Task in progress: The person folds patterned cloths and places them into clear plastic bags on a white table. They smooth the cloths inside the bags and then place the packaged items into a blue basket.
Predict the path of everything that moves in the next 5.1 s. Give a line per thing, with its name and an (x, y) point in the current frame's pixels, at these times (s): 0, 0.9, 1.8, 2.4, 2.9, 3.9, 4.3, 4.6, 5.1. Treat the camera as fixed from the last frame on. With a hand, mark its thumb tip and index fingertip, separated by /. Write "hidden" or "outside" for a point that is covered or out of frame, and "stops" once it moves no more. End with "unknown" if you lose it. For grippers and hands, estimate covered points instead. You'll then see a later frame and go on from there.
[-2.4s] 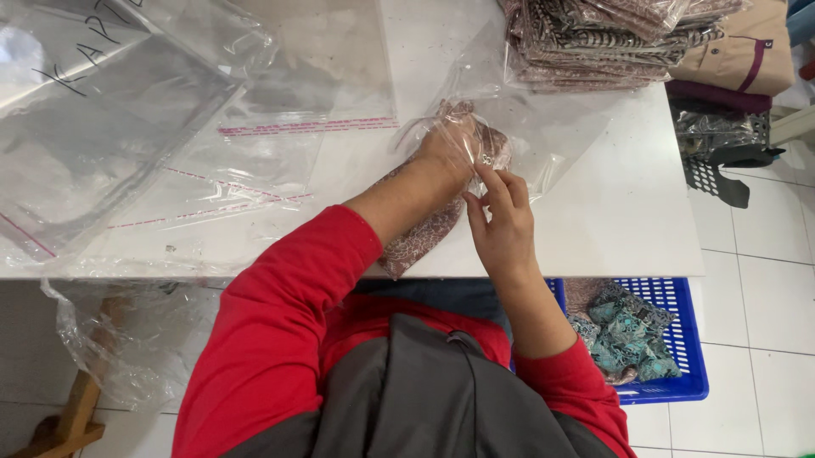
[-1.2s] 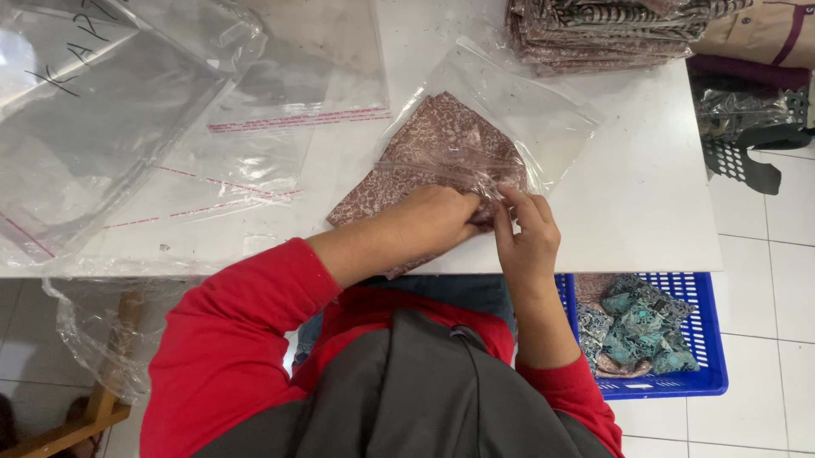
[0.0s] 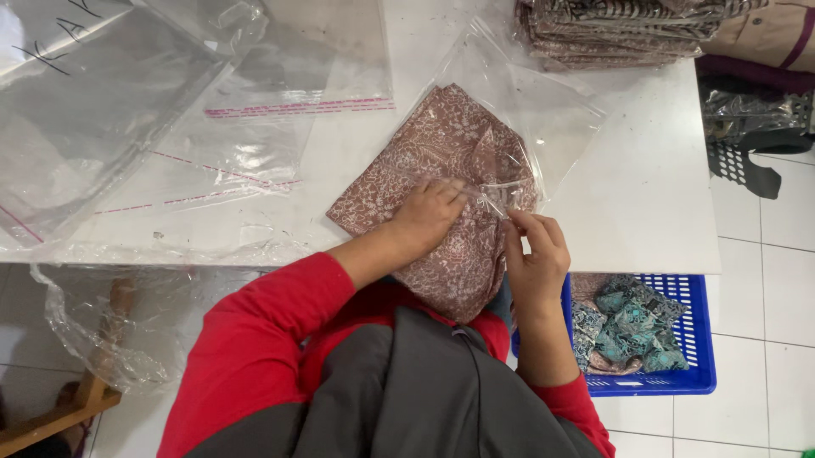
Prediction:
folded pink-brown patterned cloth: (442, 197) (440, 193) (452, 195) (455, 196) (466, 192) (471, 183) (468, 173) (471, 171) (474, 164)
clear plastic bag: (490, 134) (500, 135) (509, 143) (501, 154) (498, 155) (495, 141) (492, 130) stops
left hand: (451, 208)/(467, 189) (506, 220)/(528, 190) (526, 209)/(549, 182) (529, 210)/(559, 185) (518, 246)/(534, 211) (547, 214)/(556, 174) (547, 200)/(543, 161) (549, 200)/(560, 166) (558, 185)/(564, 155)
right hand: (509, 223)/(513, 210) (512, 228)/(516, 218) (498, 246)/(499, 236) (575, 170)/(599, 162) (566, 160)/(586, 144) (550, 234)/(557, 230) (548, 223)/(553, 217) stops

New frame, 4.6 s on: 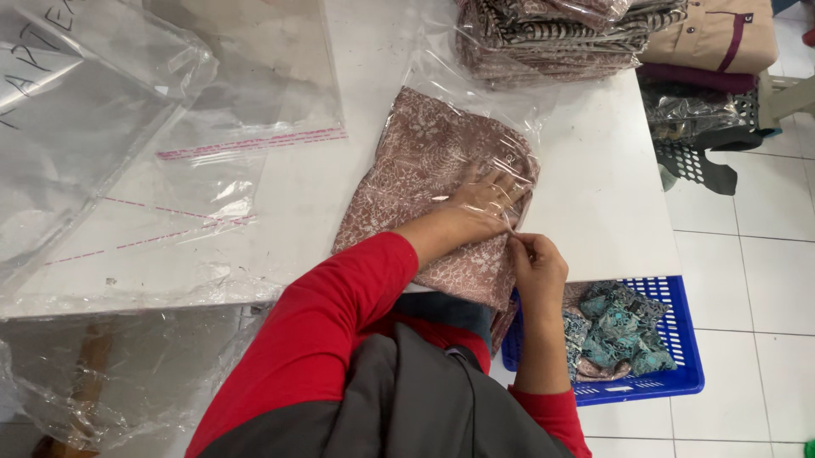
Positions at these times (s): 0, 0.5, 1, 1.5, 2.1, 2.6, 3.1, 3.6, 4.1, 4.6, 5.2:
folded pink-brown patterned cloth: (439, 193) (443, 186) (445, 182) (453, 177) (447, 188) (449, 189) (448, 201) (496, 262) (563, 422) (525, 426) (603, 424)
clear plastic bag: (455, 153) (458, 150) (461, 147) (463, 156) (457, 166) (458, 168) (455, 179) (509, 229) (594, 384) (536, 420) (613, 415)
left hand: (516, 219)/(526, 184) (524, 204)/(530, 173) (525, 202)/(531, 171) (528, 197)/(532, 162) (382, 189)/(381, 158) (371, 175)/(370, 169) (370, 181)/(369, 172) (423, 223)/(427, 216) (532, 352)/(534, 350) (504, 338)/(504, 334) (564, 326)/(567, 321)
right hand: (514, 241)/(519, 237) (513, 239)/(519, 237) (511, 241)/(517, 239) (509, 248)/(515, 246) (512, 248)/(525, 239) (525, 241)/(531, 242) (525, 242)/(531, 230) (590, 311)/(596, 290) outside outside outside

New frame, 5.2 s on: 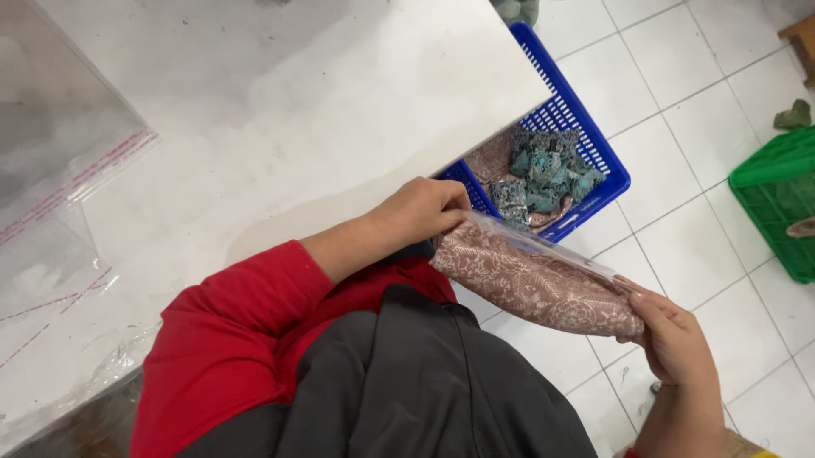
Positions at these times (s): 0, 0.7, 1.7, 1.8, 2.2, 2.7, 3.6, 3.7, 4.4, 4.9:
folded pink-brown patterned cloth: (535, 282) (606, 246) (558, 42) (559, 58) (402, 111) (375, 129) (375, 133) (374, 136) (369, 137) (364, 137)
clear plastic bag: (540, 271) (599, 243) (557, 31) (559, 52) (394, 109) (364, 143) (369, 151) (369, 151) (365, 152) (362, 152)
left hand: (463, 216)/(466, 210) (496, 141)/(500, 137) outside outside (268, 146)/(271, 142) (281, 250)/(285, 238) (384, 128)/(385, 103) (384, 120)/(385, 94) (387, 116)/(385, 84) (387, 102)/(381, 62)
right hand: (640, 300)/(621, 291) (792, 253)/(766, 223) outside outside (417, 9)/outside (321, 202)/(312, 176) (323, 215)/(300, 197) (324, 218)/(299, 199) (327, 221)/(300, 202) (318, 232)/(290, 215)

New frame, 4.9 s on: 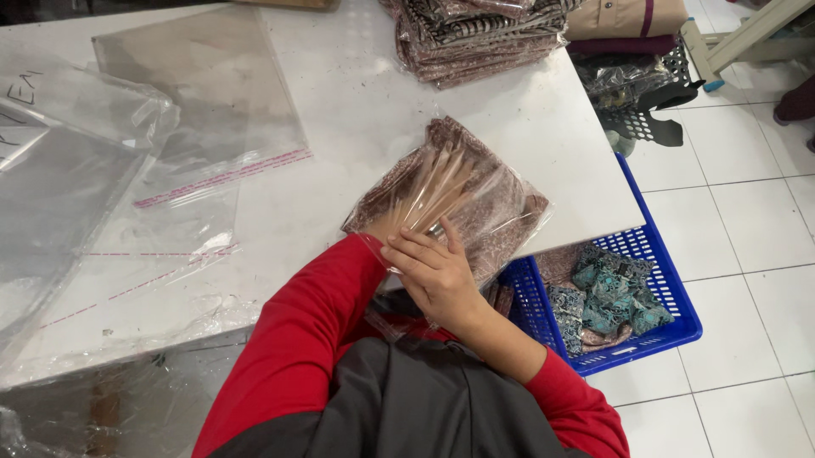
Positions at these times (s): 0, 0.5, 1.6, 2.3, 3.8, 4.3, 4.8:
folded pink-brown patterned cloth: (451, 206) (439, 210) (413, 212) (416, 200) (444, 197) (447, 189) (435, 229)
clear plastic bag: (446, 218) (434, 222) (410, 221) (414, 212) (440, 219) (443, 202) (433, 237)
left hand: (471, 185)/(473, 155) (484, 237)/(489, 205) (470, 214)/(470, 213) (473, 188)/(488, 173) (451, 263)/(451, 210) (471, 244)/(476, 205) (448, 292)/(468, 253)
right hand: (400, 270)/(385, 250) (391, 278)/(375, 258) (499, 186)/(508, 181) (460, 241)/(433, 245) (474, 197)/(489, 164) (443, 257)/(427, 234) (523, 163)/(536, 147)

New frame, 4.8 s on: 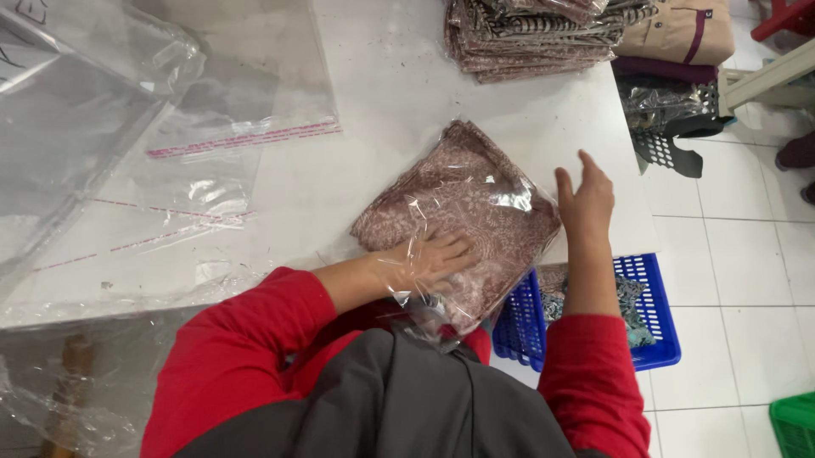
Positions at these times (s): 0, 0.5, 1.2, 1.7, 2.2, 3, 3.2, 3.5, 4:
folded pink-brown patterned cloth: (458, 223) (478, 187) (498, 190) (448, 182) (439, 201) (444, 195) (443, 188) (437, 176) (424, 207)
clear plastic bag: (455, 230) (472, 198) (491, 206) (445, 194) (436, 218) (438, 209) (437, 205) (435, 188) (421, 215)
left hand: (462, 289)/(488, 252) (442, 295)/(474, 254) (465, 287)/(481, 226) (425, 277)/(423, 245) (364, 205)/(359, 194) (383, 116)/(379, 92) (379, 161)/(379, 145) (400, 292)/(413, 269) (431, 207)/(445, 175)
right hand: (563, 170)/(578, 156) (562, 140)/(580, 120) (553, 231)/(588, 203) (498, 148)/(522, 107) (527, 157)/(553, 139) (532, 159)/(550, 141) (440, 258)/(438, 229) (428, 246)/(424, 235) (387, 257)/(380, 241)

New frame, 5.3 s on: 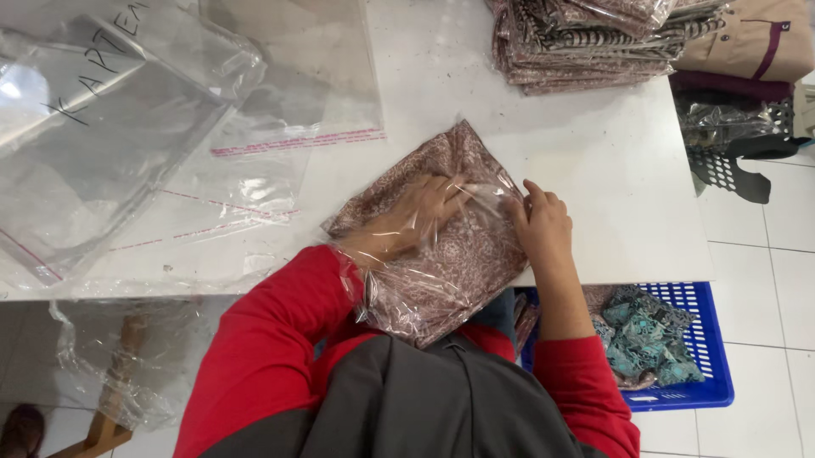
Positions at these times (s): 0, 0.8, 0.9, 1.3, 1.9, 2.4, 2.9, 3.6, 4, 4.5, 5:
folded pink-brown patterned cloth: (436, 235) (439, 237) (442, 237) (438, 234) (444, 231) (474, 198) (479, 183) (485, 202) (474, 187) (486, 158) (497, 187)
clear plastic bag: (430, 240) (434, 241) (437, 241) (433, 238) (440, 236) (471, 206) (475, 193) (481, 213) (472, 199) (486, 161) (495, 193)
left hand: (458, 214)/(474, 185) (470, 245)/(485, 207) (469, 254)/(486, 215) (465, 241)/(468, 211) (425, 291)/(437, 245) (404, 300)/(418, 273) (375, 244)/(382, 231) (373, 242)/(372, 223) (391, 259)/(397, 246) (420, 284)/(407, 223) (416, 260)/(425, 229)
right hand: (510, 206)/(525, 189) (514, 189)/(522, 186) (513, 183)/(522, 180) (489, 191)/(500, 157) (465, 208)/(479, 171) (461, 233)/(476, 190) (492, 305)/(492, 280) (529, 309)/(527, 296) (460, 205)/(481, 212) (532, 114)/(530, 136) (530, 272)/(537, 246)

